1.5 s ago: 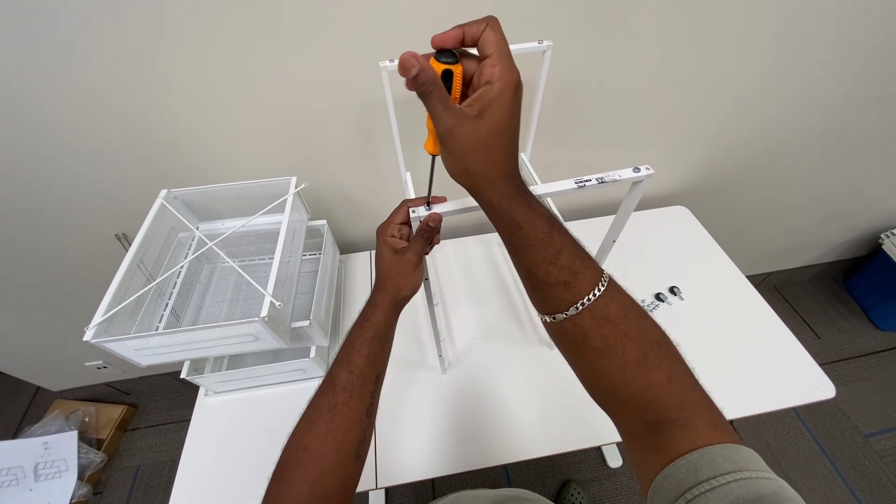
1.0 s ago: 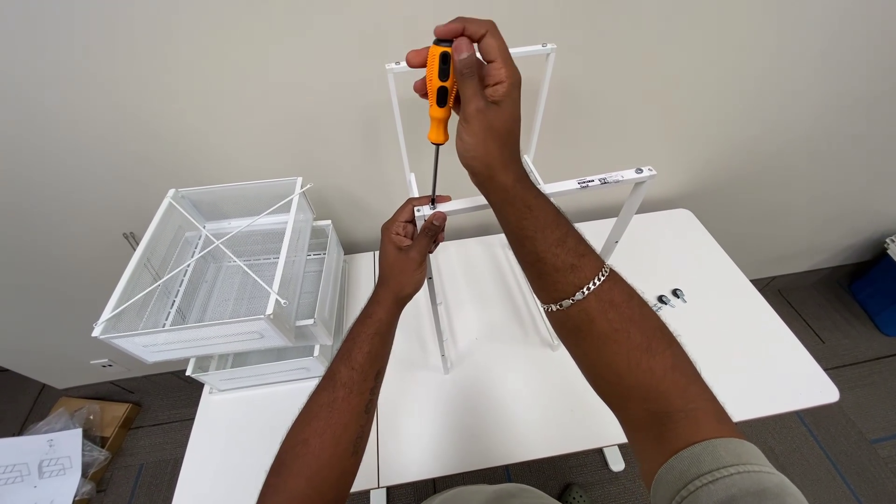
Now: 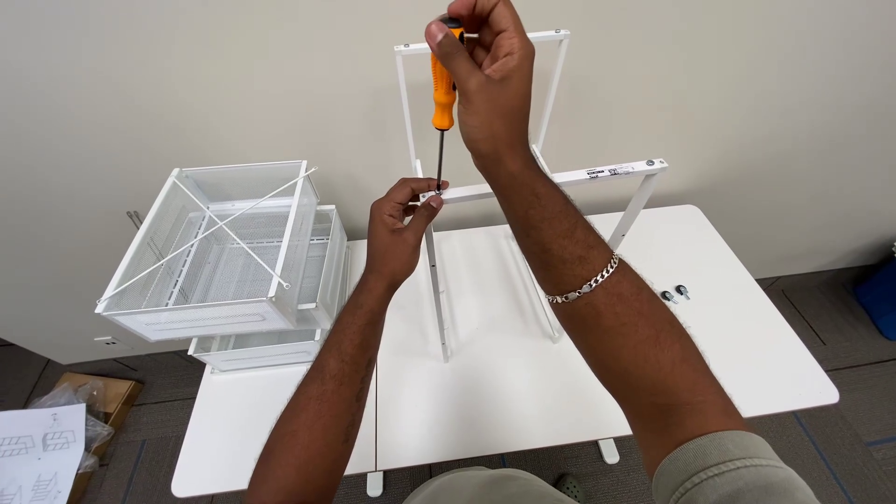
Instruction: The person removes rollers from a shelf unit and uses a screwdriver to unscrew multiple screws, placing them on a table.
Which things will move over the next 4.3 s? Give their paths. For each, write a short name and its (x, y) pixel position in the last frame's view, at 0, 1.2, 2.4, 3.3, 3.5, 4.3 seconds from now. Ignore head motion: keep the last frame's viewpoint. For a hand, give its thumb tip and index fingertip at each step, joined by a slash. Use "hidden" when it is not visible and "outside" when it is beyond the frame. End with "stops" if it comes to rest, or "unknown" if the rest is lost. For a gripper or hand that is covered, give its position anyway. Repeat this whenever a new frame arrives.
orange and black screwdriver: (444, 98) (468, 81) (643, 323) (668, 314) (671, 313) (741, 118)
small silver screw: (438, 193) (440, 191) (616, 286) hidden hidden hidden
left hand: (436, 197)/(443, 189) (439, 192)/(444, 190) (612, 286)/(626, 270) (617, 233)/(598, 206) (623, 231)/(606, 202) (659, 173)/(625, 141)
right hand: (434, 28)/(453, 22) (464, 30)/(456, 29) (618, 284)/(617, 288) (663, 316)/(662, 313) (664, 315)/(664, 311) (781, 65)/(773, 74)

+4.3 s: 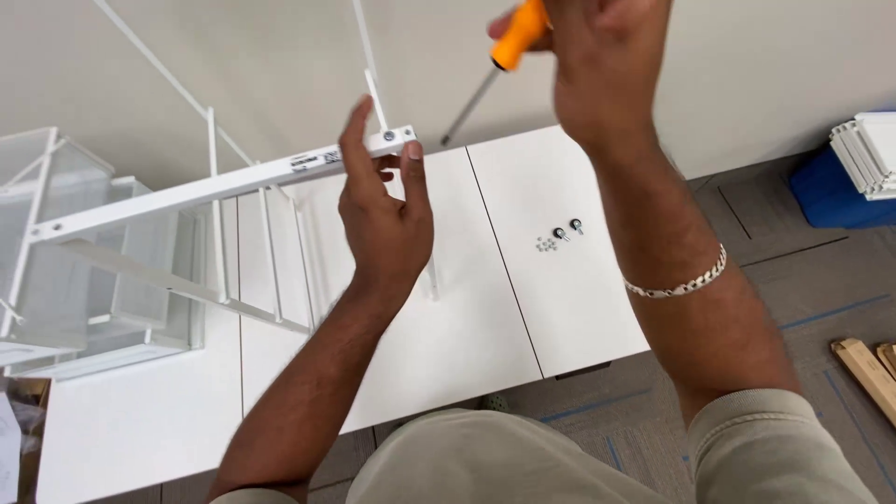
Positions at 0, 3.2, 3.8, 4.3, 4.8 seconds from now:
orange and black screwdriver: (507, 53) hidden (353, 26) (372, 23) (382, 16)
left hand: (408, 147)/(359, 98) (420, 152)/(405, 141) stops

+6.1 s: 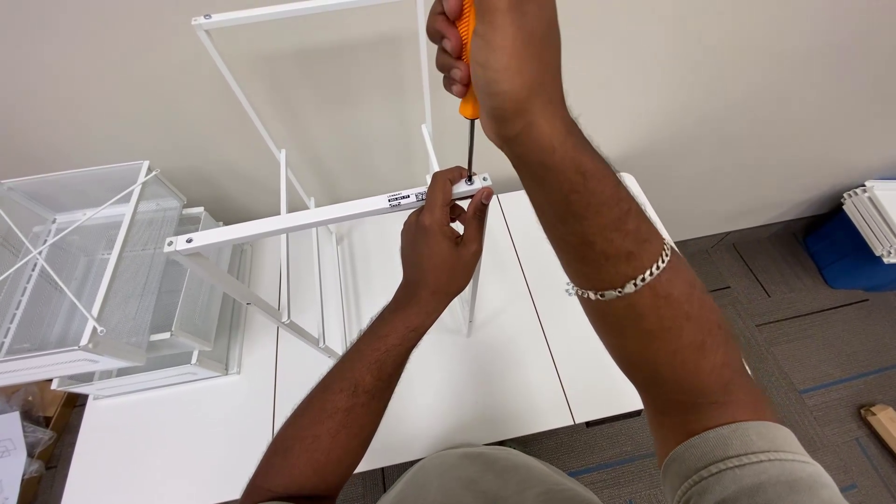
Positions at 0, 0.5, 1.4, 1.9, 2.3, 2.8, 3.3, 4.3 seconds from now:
orange and black screwdriver: (469, 91) (477, 100) (487, 90) (487, 77) (479, 86) (486, 74) (454, 85) (465, 94)
right hand: outside/(463, 12) outside/(490, 34) outside/(501, 5) outside outside outside outside/(439, 10) outside/(466, 9)

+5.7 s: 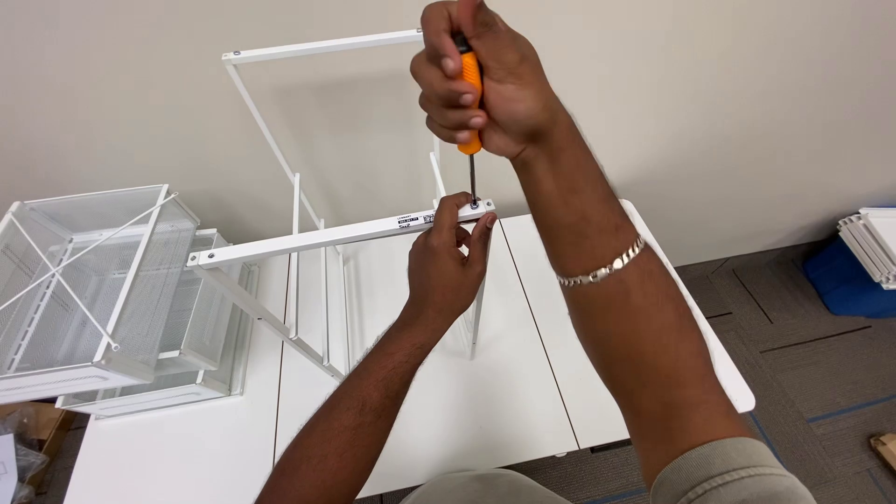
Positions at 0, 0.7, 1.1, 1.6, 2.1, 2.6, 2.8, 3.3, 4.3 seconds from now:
orange and black screwdriver: (469, 119) (458, 112) (464, 107) (479, 110) (488, 120) (470, 122) (461, 114) (473, 109) (475, 114)
left hand: (491, 220)/(473, 206) (489, 219)/(472, 206) (489, 219)/(472, 206) (488, 220)/(471, 206) (487, 221)/(471, 207) (457, 198)/(418, 155) (467, 128)/(460, 79) (486, 123)/(465, 98) (490, 121)/(476, 85)
right hand: outside/(454, 58) outside/(435, 20) (460, 12)/(440, 18) (490, 9)/(470, 21) (478, 29)/(494, 30) (480, 32)/(451, 29) (478, 27)/(440, 27) (478, 36)/(481, 20) (472, 41)/(467, 19)

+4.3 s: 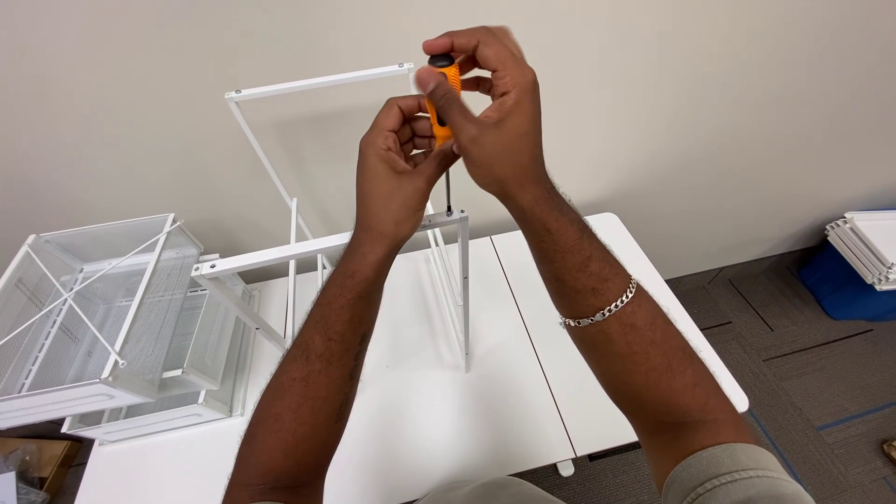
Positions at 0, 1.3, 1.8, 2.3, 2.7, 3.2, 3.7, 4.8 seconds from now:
orange and black screwdriver: (444, 129) (541, 174) (611, 255) (608, 301) (592, 330) (583, 298) (484, 162) (487, 107)
white metal shelf frame: (358, 256) (358, 256) (358, 256) (358, 256) (358, 256) (358, 256) (358, 256) (366, 235)
small silver screw: (449, 214) (468, 176) (588, 227) hidden hidden hidden hidden hidden
left hand: (458, 135)/(445, 106) (465, 187)/(467, 159) (586, 223)/(578, 185) (561, 312)/(555, 294) (511, 367)/(505, 360) (382, 379)/(383, 373) (230, 323)/(175, 320) (166, 227)/(171, 231)
right hand: (434, 68)/(428, 52) (557, 102)/(547, 80) (590, 219)/(579, 224) (591, 303)/(592, 301) (584, 335)/(584, 332) (566, 292)/(568, 289) (450, 128)/(447, 120) (457, 68)/(454, 73)

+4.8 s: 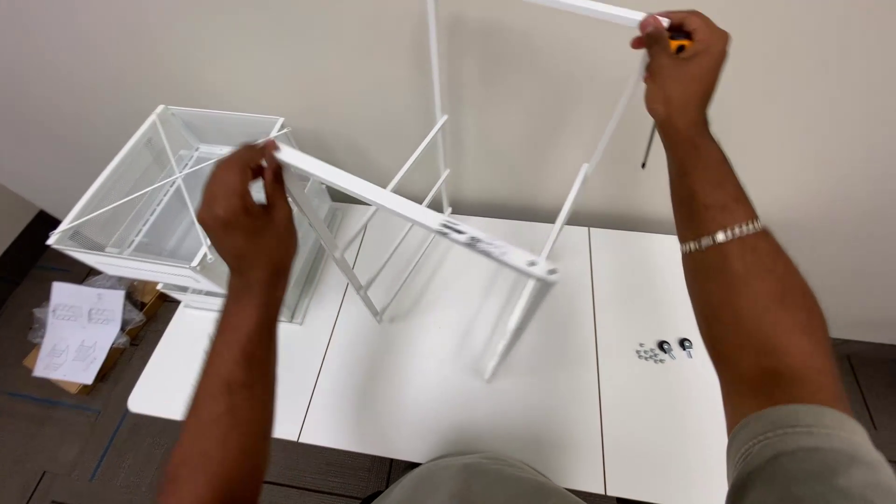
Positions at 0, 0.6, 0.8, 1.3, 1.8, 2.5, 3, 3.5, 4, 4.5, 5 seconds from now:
orange and black screwdriver: (666, 87) (719, 243) (713, 252) (758, 262) (636, 143) (738, 210) (701, 308) (673, 317) (667, 324) (679, 388) (293, 85)
white metal shelf frame: (469, 210) (476, 227) (481, 229) (484, 225) (486, 230) (496, 206) (498, 212) (496, 218) (498, 226) (485, 242) (485, 242)
left hand: (270, 150)/(274, 156) (347, 58)/(351, 47) (358, 63)/(363, 51) (314, 78)/(293, 29) (362, 280)/(345, 272) (331, 104)/(321, 89) (414, 85)/(412, 73) (427, 98)/(425, 86) (427, 105)/(425, 91) (374, 93)/(358, 70) (311, 185)/(358, 160)
right hand: (647, 26)/(641, 32) (699, 172)/(712, 194) (689, 191)/(705, 212) (800, 174)/(760, 178) (598, 108)/(602, 87) (698, 184)/(714, 178) (678, 272)/(692, 262) (652, 287)/(665, 276) (639, 292)/(655, 283) (690, 359)/(679, 309) (233, 29)/outside

